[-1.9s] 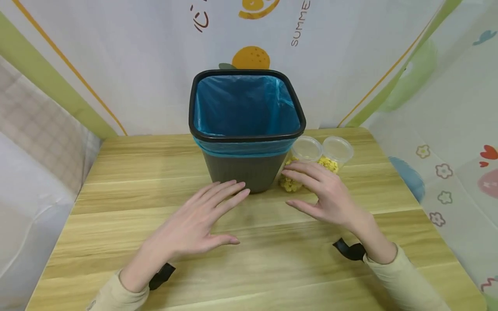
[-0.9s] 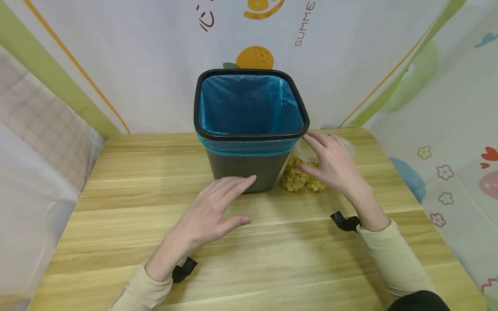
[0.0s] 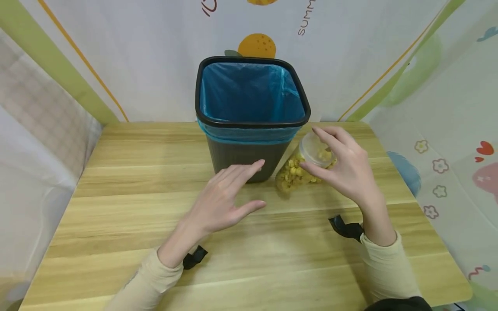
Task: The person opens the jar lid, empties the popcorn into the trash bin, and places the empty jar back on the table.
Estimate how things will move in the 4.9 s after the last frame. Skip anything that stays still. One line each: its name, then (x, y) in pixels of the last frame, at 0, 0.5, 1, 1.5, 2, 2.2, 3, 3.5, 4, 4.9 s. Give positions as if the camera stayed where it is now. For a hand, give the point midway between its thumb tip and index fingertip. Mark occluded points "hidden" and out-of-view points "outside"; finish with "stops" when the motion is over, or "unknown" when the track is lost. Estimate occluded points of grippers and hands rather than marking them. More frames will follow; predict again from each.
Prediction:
clear plastic popcorn jar: (300, 168) (273, 184) (257, 183) (254, 181) (253, 183) (252, 183) (248, 182) (250, 183) stops
clear round jar lid: (317, 149) (297, 165) (281, 170) (280, 169) (280, 171) (280, 173) (279, 172) (280, 178) (279, 175) (296, 170)
right hand: (304, 149) (281, 167) (265, 170) (271, 165) (269, 169) (268, 171) (272, 171) (273, 183) (272, 176) (290, 172)

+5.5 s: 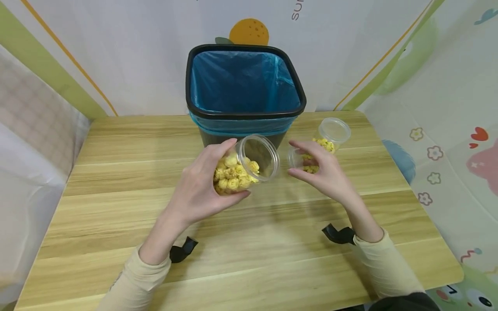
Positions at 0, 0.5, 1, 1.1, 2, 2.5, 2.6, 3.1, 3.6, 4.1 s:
clear plastic popcorn jar: (240, 169) (228, 162) (214, 159) (212, 159) (193, 133) (176, 106) (174, 98) (175, 70) (178, 53) (179, 43)
clear round jar lid: (296, 159) (288, 170) (282, 172) (281, 173) (285, 175) stops
left hand: (238, 171) (226, 164) (211, 157) (209, 157) (190, 137) (171, 110) (168, 101) (172, 71) (178, 45) (187, 41)
right hand: (286, 158) (276, 168) (271, 173) (271, 174) (284, 143) (309, 101) (306, 94) (294, 83) (290, 87) (289, 90)

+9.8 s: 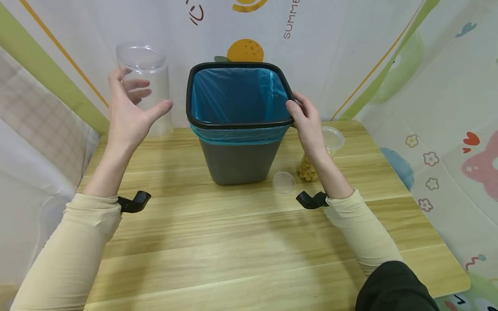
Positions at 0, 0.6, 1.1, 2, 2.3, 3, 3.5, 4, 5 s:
clear plastic popcorn jar: (149, 91) (164, 126) (171, 142) (174, 145) (174, 146) (175, 146) (176, 147) (172, 147) (172, 147)
left hand: (147, 83) (163, 120) (168, 136) (170, 140) (170, 142) (168, 140) (160, 136) (148, 124) (199, 150)
right hand: (287, 95) (287, 94) (287, 94) (301, 99) (309, 101) (320, 116) (316, 129) (317, 134) (311, 138)

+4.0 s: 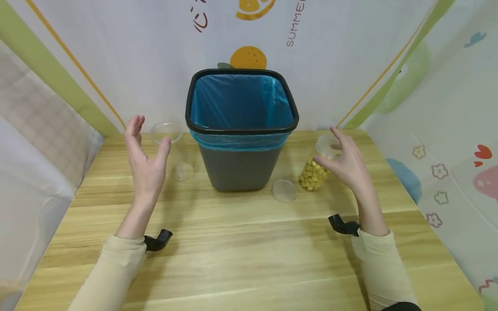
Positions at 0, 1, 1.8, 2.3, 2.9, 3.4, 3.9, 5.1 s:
clear plastic popcorn jar: (318, 168) (308, 174) (259, 192) (247, 185) (240, 180) (242, 182) stops
clear round jar lid: (330, 146) (324, 150) (277, 166) (261, 168) (260, 167) (264, 170) (266, 171) (268, 176)
left hand: (148, 128) (196, 155) (250, 181) (253, 187) (247, 183) stops
right hand: (319, 141) (312, 145) (264, 164) (249, 168) (258, 163) (257, 169) (258, 174) (258, 180)

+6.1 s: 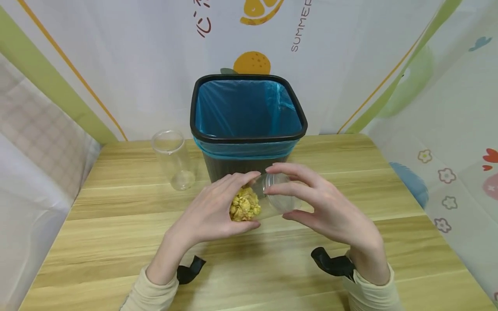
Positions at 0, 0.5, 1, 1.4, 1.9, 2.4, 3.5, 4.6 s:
clear plastic popcorn jar: (252, 200) (251, 205) (250, 201) (251, 198) (249, 195) (246, 191) (239, 183) (231, 178)
clear round jar lid: (281, 192) (279, 196) (285, 189) (290, 186) (299, 177) (306, 173) (318, 187) (317, 193)
left hand: (255, 201) (254, 205) (252, 201) (250, 199) (248, 197) (243, 193) (238, 188) (229, 183)
right hand: (272, 206) (273, 209) (278, 200) (282, 190) (294, 180) (300, 175) (308, 188) (305, 196)

